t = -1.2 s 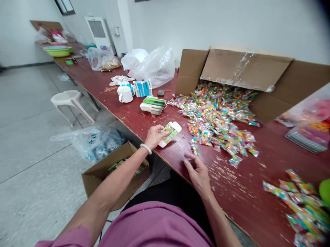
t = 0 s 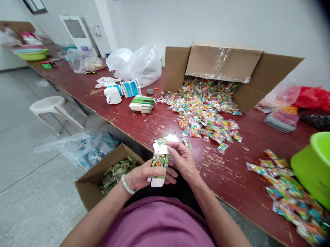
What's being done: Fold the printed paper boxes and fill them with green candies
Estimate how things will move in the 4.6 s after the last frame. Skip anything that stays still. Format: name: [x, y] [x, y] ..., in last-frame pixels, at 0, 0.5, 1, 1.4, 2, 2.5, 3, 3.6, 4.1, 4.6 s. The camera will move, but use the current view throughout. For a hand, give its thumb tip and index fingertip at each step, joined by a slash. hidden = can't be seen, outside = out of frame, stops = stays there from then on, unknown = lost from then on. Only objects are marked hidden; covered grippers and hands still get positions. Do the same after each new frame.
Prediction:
green printed paper box: [159, 165] [162, 167] [162, 171] [163, 165] [167, 162] [166, 164] [167, 175] stops
left hand: [166, 172]/[173, 168] [169, 174]/[175, 172] [173, 180]/[170, 184] [175, 176]/[172, 175] [170, 161]/[159, 148] [166, 163]/[162, 152] [169, 164]/[162, 149] [166, 157]/[175, 170] [168, 159]/[174, 157] [170, 158]/[175, 156]
right hand: [169, 147]/[167, 146] [171, 160]/[168, 153] [171, 172]/[168, 169] [168, 164]/[169, 157] [172, 158]/[174, 149] [172, 159]/[170, 152] [173, 159]/[171, 161] [170, 158]/[171, 161] [172, 162]/[170, 164] [173, 162]/[168, 161]

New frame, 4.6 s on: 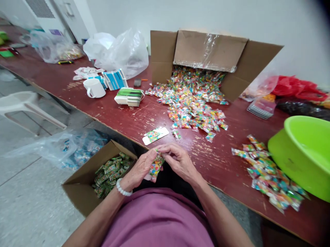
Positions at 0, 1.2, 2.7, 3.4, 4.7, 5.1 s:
green printed paper box: [156, 166] [150, 153] [156, 168] [155, 166] [147, 165] [142, 166]
colorful wrapped candy: [176, 134] [164, 160] hidden hidden hidden hidden
left hand: [159, 151]/[165, 149] [147, 148]/[141, 143] [159, 151]/[164, 158] [156, 149]/[161, 159] [146, 145]/[156, 145] [138, 149]/[151, 148]
right hand: [161, 155]/[157, 155] [169, 159]/[169, 158] [162, 156]/[158, 156] [159, 155]/[159, 155] [146, 175]/[147, 145] [141, 173]/[138, 150]

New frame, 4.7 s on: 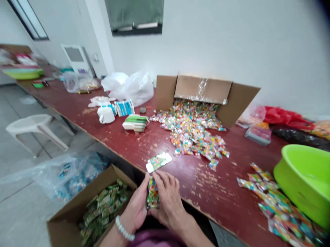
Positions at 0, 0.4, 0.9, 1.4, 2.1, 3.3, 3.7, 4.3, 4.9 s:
green printed paper box: [153, 193] [147, 194] [138, 202] hidden hidden hidden hidden hidden hidden
green printed paper box: [158, 162] [158, 162] [158, 162] [158, 162] [163, 159] [165, 160] [171, 164] [171, 181] [171, 195]
left hand: [152, 170]/[161, 170] [144, 173]/[156, 172] [137, 182]/[145, 178] [112, 178]/[107, 170] [161, 161]/[156, 156] [167, 163]/[166, 160] [176, 171]/[178, 162] [182, 195]/[178, 192] [173, 198]/[165, 176]
right hand: [151, 204]/[153, 170] [145, 202]/[144, 175] [133, 218]/[130, 187] [165, 177]/[164, 170] [169, 176]/[165, 173] [170, 161]/[172, 161] [172, 164]/[176, 161] [177, 184]/[178, 175] [175, 186]/[177, 175]

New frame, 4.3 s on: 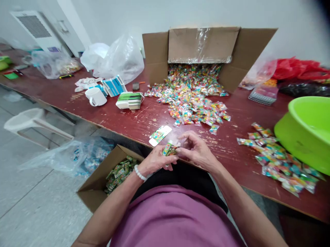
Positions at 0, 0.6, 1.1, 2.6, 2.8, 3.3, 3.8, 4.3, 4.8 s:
green printed paper box: [170, 150] [171, 161] [171, 171] [167, 165] [165, 167] [160, 179] [163, 161] [171, 161] [168, 160]
colorful wrapped candy: [214, 128] [214, 128] [214, 128] [214, 128] [214, 128] [213, 127] [198, 134] [177, 145] [171, 151]
left hand: [182, 160]/[178, 159] [174, 164]/[164, 147] [172, 159]/[172, 160] [167, 146]/[174, 148] [167, 148]/[173, 148] [161, 177]/[160, 167] [168, 163]/[168, 156] [177, 160]/[177, 153] [176, 158]/[175, 151]
right hand: [176, 152]/[176, 144] [176, 154]/[177, 145] [175, 157]/[177, 158] [170, 153]/[171, 159] [169, 157]/[165, 157] [214, 126]/[216, 123] [201, 132]/[201, 133] [181, 142]/[182, 143] [176, 149]/[175, 150]

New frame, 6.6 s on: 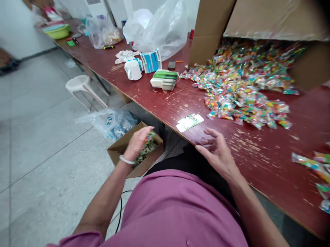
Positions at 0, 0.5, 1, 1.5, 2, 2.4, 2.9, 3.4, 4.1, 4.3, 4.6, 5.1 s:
green printed paper box: [190, 123] [192, 120] [194, 135] [190, 145] [193, 146] [194, 142] [197, 138] [200, 138] [195, 151] [192, 150] [196, 150] [198, 153]
left hand: [153, 128]/[156, 129] [194, 126]/[186, 117] [195, 135]/[191, 132] [200, 163]/[196, 154] [203, 164]/[202, 154] [203, 161]/[199, 149] [207, 149]/[204, 146] [203, 142]/[195, 126] [198, 136]/[195, 135] [196, 132]/[204, 145] [200, 133]/[207, 139] [202, 136]/[208, 138]
right hand: [196, 147]/[206, 130] [206, 135]/[207, 130] [206, 133]/[205, 129] [196, 144]/[198, 146] [199, 153]/[196, 145] [201, 156]/[199, 149] [206, 138]/[202, 143] [206, 136]/[205, 127] [205, 139]/[201, 140] [203, 140]/[198, 140] [202, 139]/[200, 139] [207, 140]/[204, 142]

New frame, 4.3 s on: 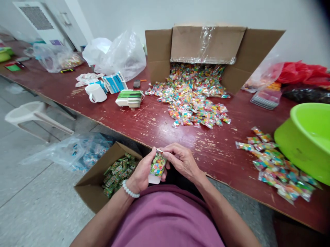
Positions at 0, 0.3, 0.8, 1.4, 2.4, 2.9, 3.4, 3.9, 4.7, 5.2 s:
green printed paper box: [157, 166] [161, 165] [163, 167] [164, 166] [159, 161] [146, 184] [153, 163] [159, 164] [156, 167] [154, 168]
colorful wrapped candy: [176, 123] [176, 123] [176, 123] [176, 123] [176, 123] [175, 131] [168, 150] [167, 152] hidden hidden
left hand: [159, 148]/[169, 157] [162, 148]/[172, 150] [164, 150]/[173, 149] [166, 152]/[170, 148] [161, 150]/[164, 146] [145, 182]/[149, 172] [155, 166]/[157, 158] [159, 169]/[164, 158] [157, 153]/[161, 156] [155, 152]/[161, 152]
right hand: [165, 153]/[162, 155] [164, 153]/[164, 153] [168, 153]/[167, 155] [171, 155]/[169, 157] [168, 144]/[167, 141] [177, 132]/[175, 131] [171, 142]/[172, 142] [172, 148]/[168, 151] [161, 156]/[159, 156] [157, 159]/[158, 158]

